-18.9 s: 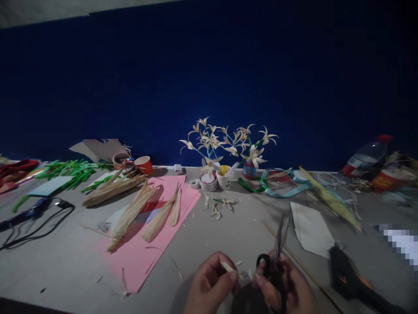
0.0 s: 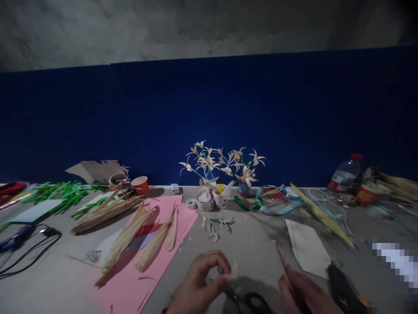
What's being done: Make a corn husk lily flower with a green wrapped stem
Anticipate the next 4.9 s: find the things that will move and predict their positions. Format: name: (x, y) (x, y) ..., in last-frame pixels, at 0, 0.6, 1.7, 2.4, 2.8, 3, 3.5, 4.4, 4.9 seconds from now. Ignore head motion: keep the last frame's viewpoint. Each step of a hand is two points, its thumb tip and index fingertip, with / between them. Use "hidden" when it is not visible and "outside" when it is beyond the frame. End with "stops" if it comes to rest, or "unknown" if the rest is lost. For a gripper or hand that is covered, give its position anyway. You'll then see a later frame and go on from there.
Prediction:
small corn husk petal: (233, 271) (250, 279) (248, 288) (248, 287) (246, 278) (248, 285) (249, 280) (249, 278) (229, 263)
thin wooden skewer: (286, 272) hidden (252, 261) stops
left hand: (236, 278)/(229, 285) (250, 295)/(242, 292) (234, 284)/(244, 290) (233, 277)/(244, 286) (226, 273)/(234, 266) (236, 280)/(245, 283) (238, 278)/(244, 280) (232, 279)/(241, 274) (225, 267)/(236, 264)
right hand: (273, 264)/(282, 310) (263, 279)/(253, 266) (260, 286)/(259, 301) (261, 284)/(259, 296) (260, 283)/(261, 294) (257, 282)/(257, 293) (256, 277)/(258, 289) (264, 284)/(265, 296) (266, 284)/(268, 297)

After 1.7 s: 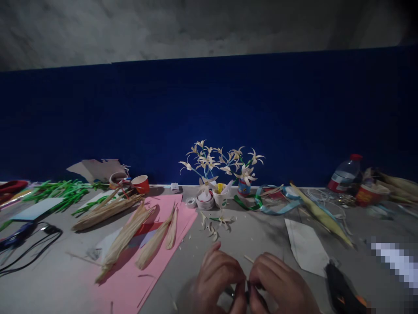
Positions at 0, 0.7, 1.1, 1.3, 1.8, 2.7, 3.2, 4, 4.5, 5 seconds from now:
small corn husk petal: (246, 286) (247, 285) (245, 276) (247, 283) (248, 279) (248, 276) (228, 262) (245, 285) (242, 287) (247, 290)
left hand: (233, 282)/(243, 288) (232, 276)/(243, 284) (225, 271)/(233, 264) (235, 278)/(244, 281) (237, 277)/(243, 279) (231, 277)/(240, 272) (224, 265)/(235, 262) (241, 276)/(237, 290) (239, 294)/(246, 287) (232, 283)/(245, 298)
right hand: (259, 284)/(257, 299) (259, 283)/(257, 294) (258, 281)/(259, 293) (256, 280)/(256, 291) (255, 275)/(256, 287) (263, 282)/(263, 295) (265, 282)/(266, 295) (261, 284)/(249, 289) (263, 284)/(252, 291) (257, 286)/(250, 298)

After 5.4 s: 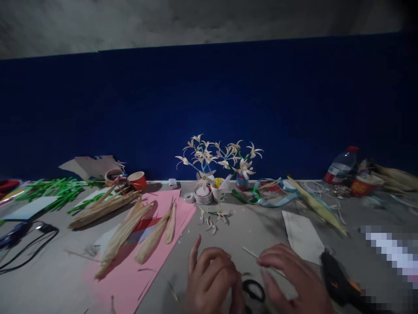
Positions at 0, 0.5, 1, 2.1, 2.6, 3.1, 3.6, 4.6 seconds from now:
small corn husk petal: hidden hidden hidden hidden hidden (245, 266) (239, 265) (244, 281)
left hand: (229, 273)/(239, 286) (232, 271)/(241, 287) (230, 272)/(240, 286) (231, 271)/(241, 283) (230, 272)/(238, 283) (228, 273)/(237, 281) (225, 272)/(234, 282) (233, 268)/(243, 270)
right hand: (267, 267)/(261, 267) (265, 265)/(262, 273) (262, 262)/(258, 273) (255, 269)/(253, 279) (251, 270)/(248, 277) (254, 270)/(250, 272) (265, 264)/(260, 266) (254, 291)/(260, 295)

